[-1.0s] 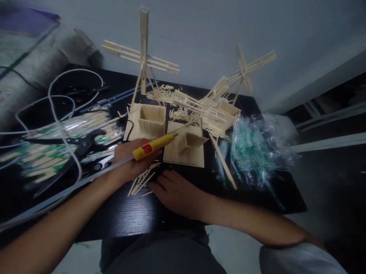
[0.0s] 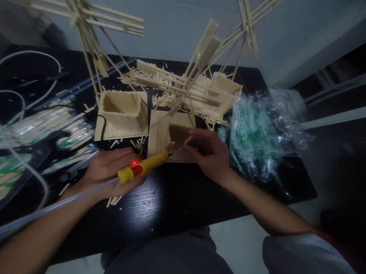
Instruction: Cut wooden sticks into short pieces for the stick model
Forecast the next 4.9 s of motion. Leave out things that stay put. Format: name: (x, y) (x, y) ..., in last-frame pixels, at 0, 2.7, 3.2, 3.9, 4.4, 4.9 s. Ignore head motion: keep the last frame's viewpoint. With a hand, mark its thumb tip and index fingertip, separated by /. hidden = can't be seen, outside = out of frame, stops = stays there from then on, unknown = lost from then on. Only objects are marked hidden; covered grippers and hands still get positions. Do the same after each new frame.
yellow hot glue gun: (143, 167) hidden hidden (146, 162) stops
short wooden stick: (182, 146) (174, 151) stops
right hand: (185, 146)/(190, 134) (180, 148)/(175, 146) (184, 148)/(175, 146) (187, 147)/(178, 147) (188, 146)/(179, 146) (187, 147)/(176, 145)

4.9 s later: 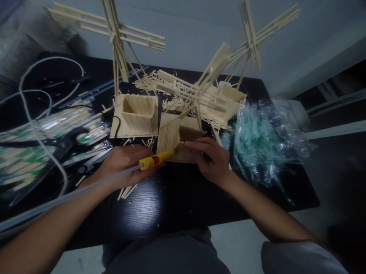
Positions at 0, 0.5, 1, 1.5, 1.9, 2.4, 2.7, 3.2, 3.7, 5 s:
yellow hot glue gun: (156, 160) (154, 160) (151, 158) (155, 155) (157, 156) (145, 153) (141, 144) (132, 137) (133, 138) (152, 161)
right hand: (195, 148)/(186, 145) (195, 148)/(184, 145) (190, 150)/(182, 141) (189, 152)/(182, 144) (190, 154)/(183, 145) (184, 165)/(198, 175) (154, 195)/(133, 198) (144, 193)/(138, 190) (155, 184)/(153, 184) (194, 148)/(194, 139)

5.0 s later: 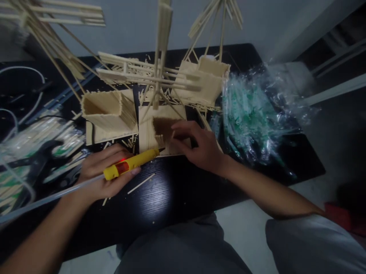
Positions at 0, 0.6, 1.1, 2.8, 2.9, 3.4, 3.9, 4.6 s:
yellow hot glue gun: (132, 163) (140, 161) (139, 160) hidden (130, 163) (135, 161) (140, 158) (140, 161)
short wooden stick: (171, 140) (170, 140) (168, 141) (162, 144) stops
right hand: (174, 141)/(171, 130) (173, 139)/(172, 131) (171, 140)/(171, 133) (174, 141)/(162, 140) (174, 141)/(163, 139) (176, 139)/(165, 140) (175, 139)/(164, 140) (176, 140)/(159, 136)

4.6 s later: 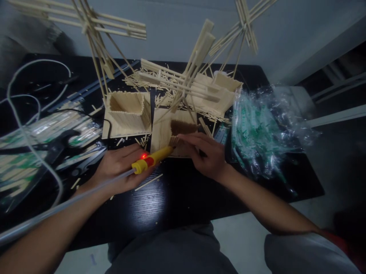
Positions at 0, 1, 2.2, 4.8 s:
yellow hot glue gun: (152, 159) (136, 157) hidden hidden
short wooden stick: (149, 182) (149, 182) (191, 141) (179, 145)
left hand: (151, 164)/(147, 165) (141, 159)/(138, 157) unknown
right hand: (189, 144)/(177, 138) (168, 182)/(162, 183) (194, 138)/(199, 127) (189, 142)/(183, 141)

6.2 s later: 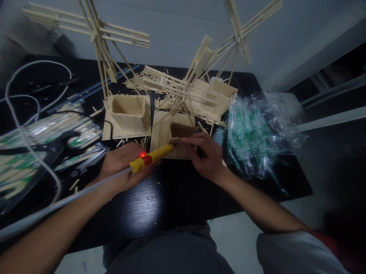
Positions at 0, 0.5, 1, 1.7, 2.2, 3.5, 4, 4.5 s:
yellow hot glue gun: (152, 157) (154, 157) (154, 158) (153, 159) (153, 158) (151, 158) (118, 145) (113, 139)
left hand: (154, 160)/(145, 165) (156, 162)/(146, 165) (156, 162)/(148, 165) (156, 163)/(148, 166) (155, 163)/(147, 165) (153, 162)/(147, 163) (128, 145)/(123, 155) (120, 141)/(116, 149)
right hand: (189, 144)/(182, 142) (190, 144)/(182, 142) (189, 145)/(182, 142) (186, 143)/(181, 139) (184, 138)/(178, 139) (189, 140)/(185, 138) (150, 188)/(147, 190) (133, 177)/(137, 178)

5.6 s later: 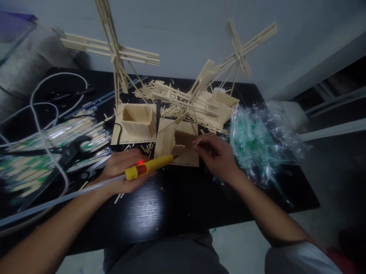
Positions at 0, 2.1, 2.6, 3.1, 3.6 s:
short wooden stick: (192, 147) (182, 153) stops
right hand: (195, 146)/(196, 145) (186, 153)/(184, 148) (186, 153)/(183, 149) (187, 153)/(185, 151) (189, 152)/(186, 151)

